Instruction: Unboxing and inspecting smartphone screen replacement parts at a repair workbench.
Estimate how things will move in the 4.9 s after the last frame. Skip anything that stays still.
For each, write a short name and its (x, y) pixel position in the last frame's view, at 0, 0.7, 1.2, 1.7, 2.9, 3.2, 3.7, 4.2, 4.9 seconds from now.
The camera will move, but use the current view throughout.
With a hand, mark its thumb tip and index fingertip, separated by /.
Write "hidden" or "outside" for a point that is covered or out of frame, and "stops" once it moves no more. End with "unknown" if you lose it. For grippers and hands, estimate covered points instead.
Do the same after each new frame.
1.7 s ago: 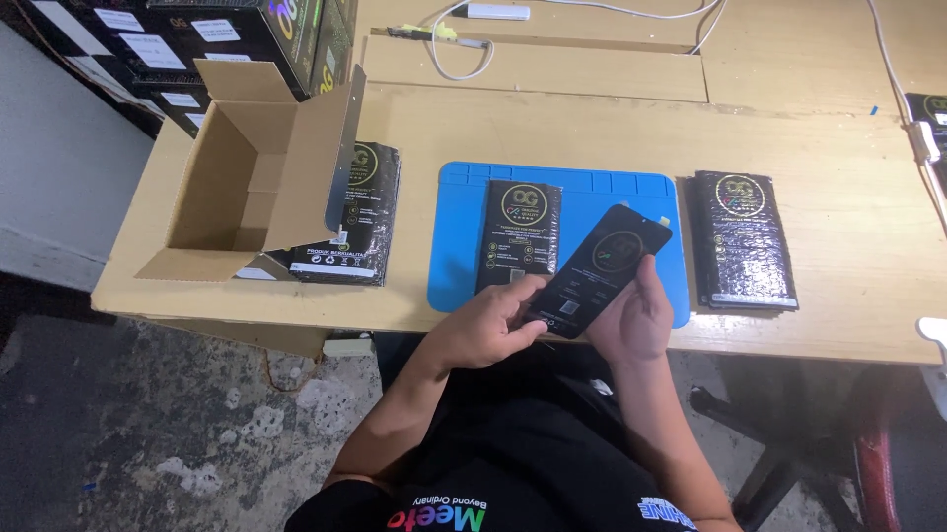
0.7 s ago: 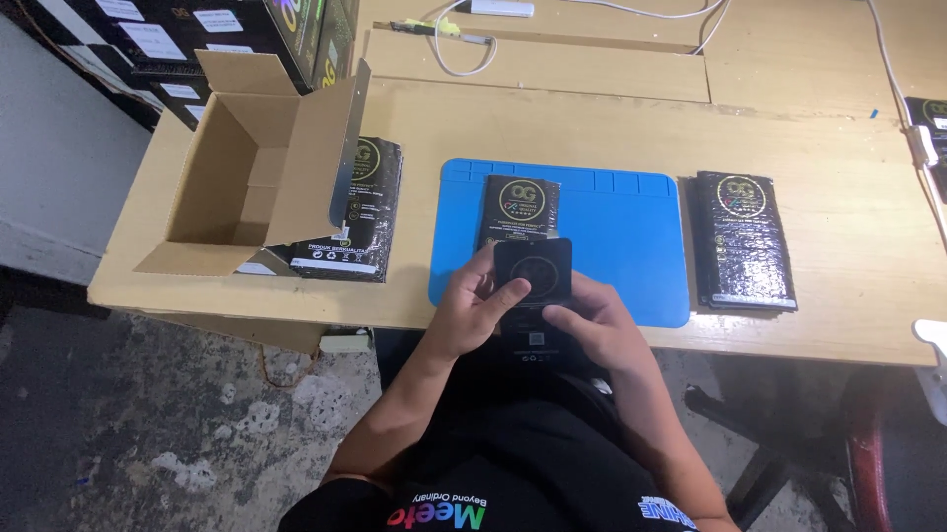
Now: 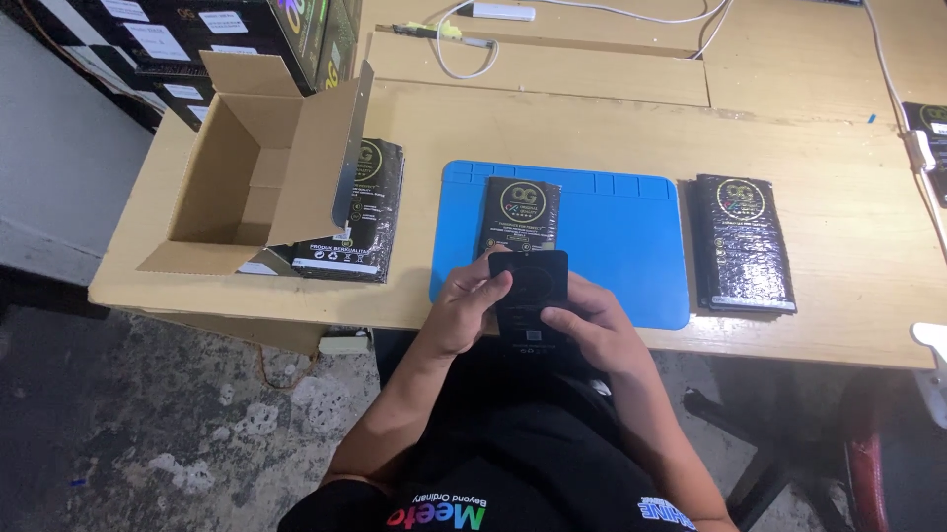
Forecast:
smartphone replacement screen with orange flex cable: (530, 300) (540, 295) (569, 273) (593, 261) (591, 265) (598, 252) (545, 238) (488, 217) (484, 219)
left hand: (516, 271)/(531, 286) (474, 263)/(526, 234) (544, 310)/(555, 266) (548, 302)/(555, 281) (524, 288)/(535, 240) (567, 328)/(567, 265) (517, 302)/(543, 238) (489, 294)/(490, 219) (485, 307)/(479, 218)
right hand: (544, 309)/(525, 285) (554, 303)/(537, 281) (578, 282)/(575, 252) (595, 275)/(602, 243) (590, 284)/(595, 250) (592, 278)/(595, 244) (551, 312)/(554, 253) (521, 341)/(503, 329) (530, 348)/(507, 327)

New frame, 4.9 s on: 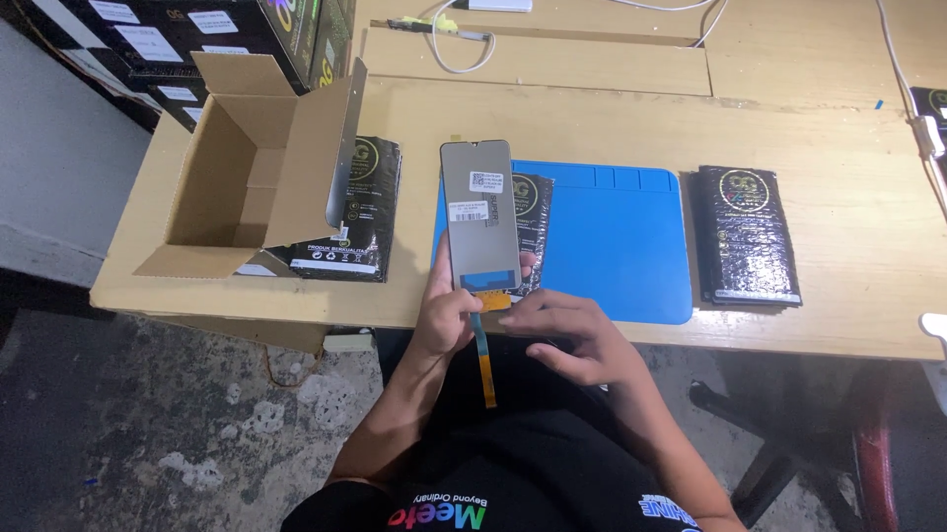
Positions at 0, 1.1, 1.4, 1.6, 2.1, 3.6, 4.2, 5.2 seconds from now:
smartphone replacement screen with orange flex cable: (481, 216) (486, 222) (485, 222) (485, 221) (485, 222) (453, 205) (444, 204) (526, 232)
left hand: (483, 305)/(475, 215) (488, 312)/(482, 215) (491, 312)/(480, 215) (492, 311)/(481, 215) (488, 311)/(479, 212) (482, 284)/(452, 205) (478, 276)/(440, 204) (528, 316)/(535, 242)
right hand: (528, 347)/(505, 326) (526, 339)/(502, 305) (525, 340)/(498, 307) (529, 340)/(504, 307) (528, 340)/(503, 305) (555, 350)/(535, 347) (564, 367)/(530, 353) (541, 330)/(539, 300)

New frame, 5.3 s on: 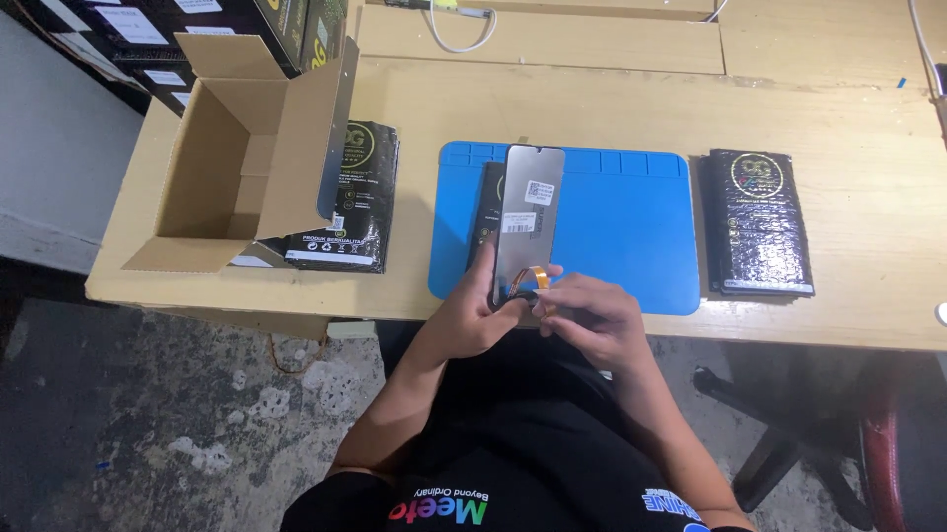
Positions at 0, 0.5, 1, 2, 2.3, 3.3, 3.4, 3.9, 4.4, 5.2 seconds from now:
smartphone replacement screen with orange flex cable: (527, 223) (527, 223) (513, 220) (515, 223) (514, 223) (516, 223) (517, 224) (522, 223) (508, 217) (507, 212)
left hand: (529, 308)/(537, 234) (522, 299)/(520, 219) (519, 288)/(512, 213) (523, 287)/(509, 222) (521, 288)/(507, 220) (521, 289)/(511, 220) (521, 289)/(511, 221) (524, 290)/(515, 221) (517, 281)/(501, 214) (524, 277)/(502, 212)
right hand: (543, 322)/(539, 292) (548, 326)/(538, 296) (525, 306)/(568, 220) (518, 308)/(562, 223) (527, 309)/(565, 230) (620, 401)/(655, 334) (645, 410)/(679, 354) (699, 414)/(727, 375) (589, 345)/(641, 259) (513, 300)/(556, 213)

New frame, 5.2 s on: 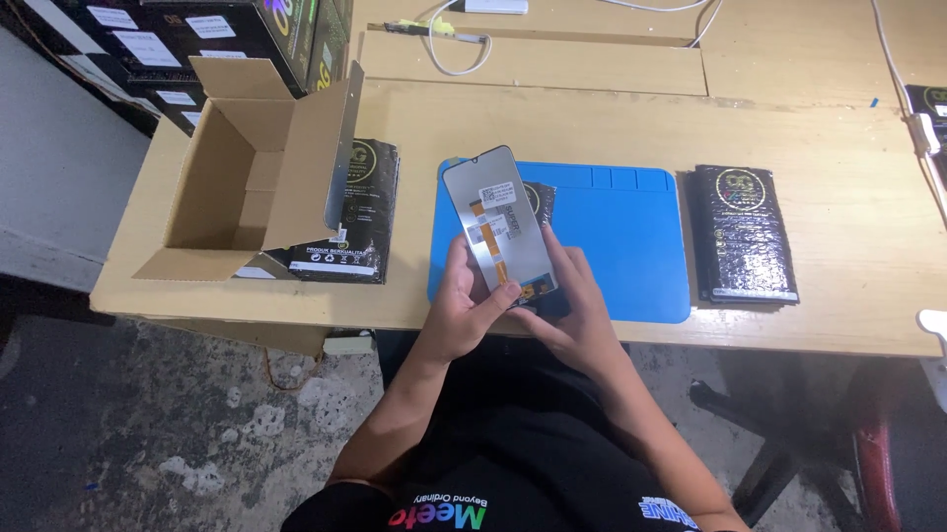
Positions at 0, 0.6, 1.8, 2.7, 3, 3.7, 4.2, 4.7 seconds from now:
right hand: (507, 311)/(547, 227) (510, 307)/(544, 228) (511, 307)/(544, 230) (518, 308)/(546, 229) (519, 307)/(548, 229) (521, 309)/(548, 230) stops

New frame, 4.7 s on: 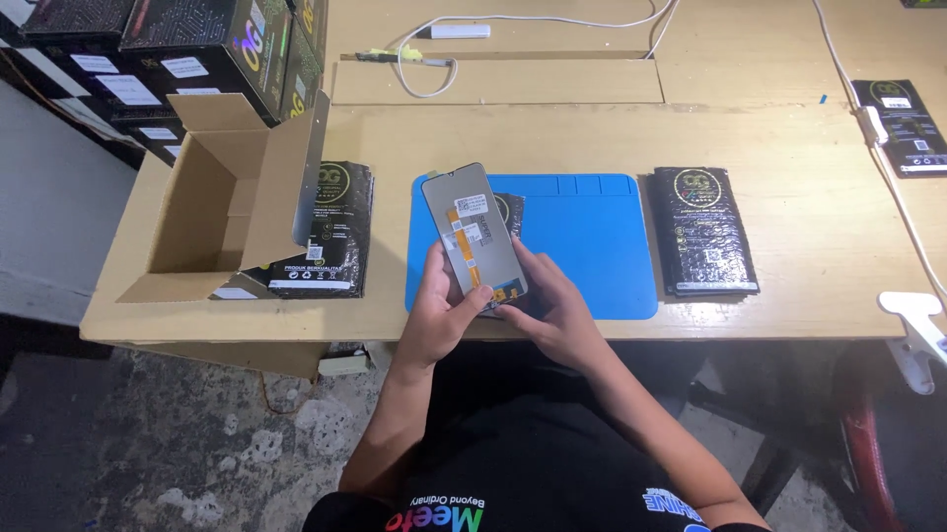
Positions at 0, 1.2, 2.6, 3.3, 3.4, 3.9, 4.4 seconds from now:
smartphone replacement screen with orange flex cable: (475, 236) (473, 237) (463, 238) (490, 264) (488, 265) (518, 292) (528, 310)
left hand: (491, 292)/(471, 233) (489, 294)/(470, 236) (478, 291)/(462, 232) (486, 320)/(490, 246) (484, 319)/(491, 244) (484, 336)/(511, 257) (478, 344)/(524, 271)
right hand: (495, 313)/(513, 238) (494, 313)/(512, 238) (505, 310)/(508, 263) (502, 347)/(495, 265) (500, 350)/(492, 266) (511, 346)/(519, 256) (565, 324)/(590, 269)

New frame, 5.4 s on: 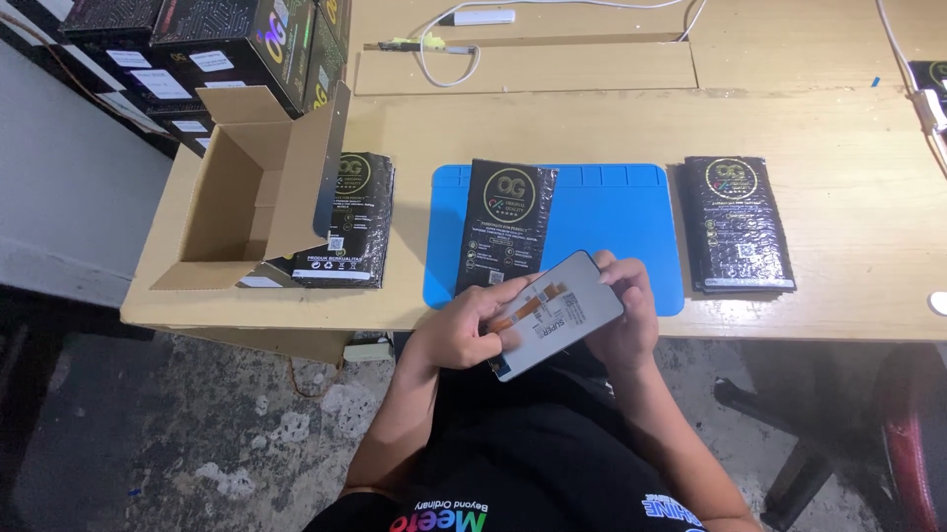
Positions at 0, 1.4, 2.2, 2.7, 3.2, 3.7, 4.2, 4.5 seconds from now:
smartphone replacement screen with orange flex cable: (550, 315) (563, 254) (561, 251) (537, 281) (520, 312) (518, 313) (582, 261) (597, 257)
left hand: (512, 340)/(551, 282) (557, 320)/(560, 238) (567, 334)/(583, 322) (540, 320)/(556, 313) (489, 287)/(497, 277) (482, 290)/(491, 271) (550, 329)/(558, 324) (556, 342)/(565, 315)
right hand: (636, 288)/(605, 284) (556, 284)/(597, 208) (564, 273)/(570, 209) (541, 308)/(546, 219) (525, 347)/(521, 239) (522, 349)/(521, 243) (561, 292)/(592, 219) (571, 276)/(580, 249)

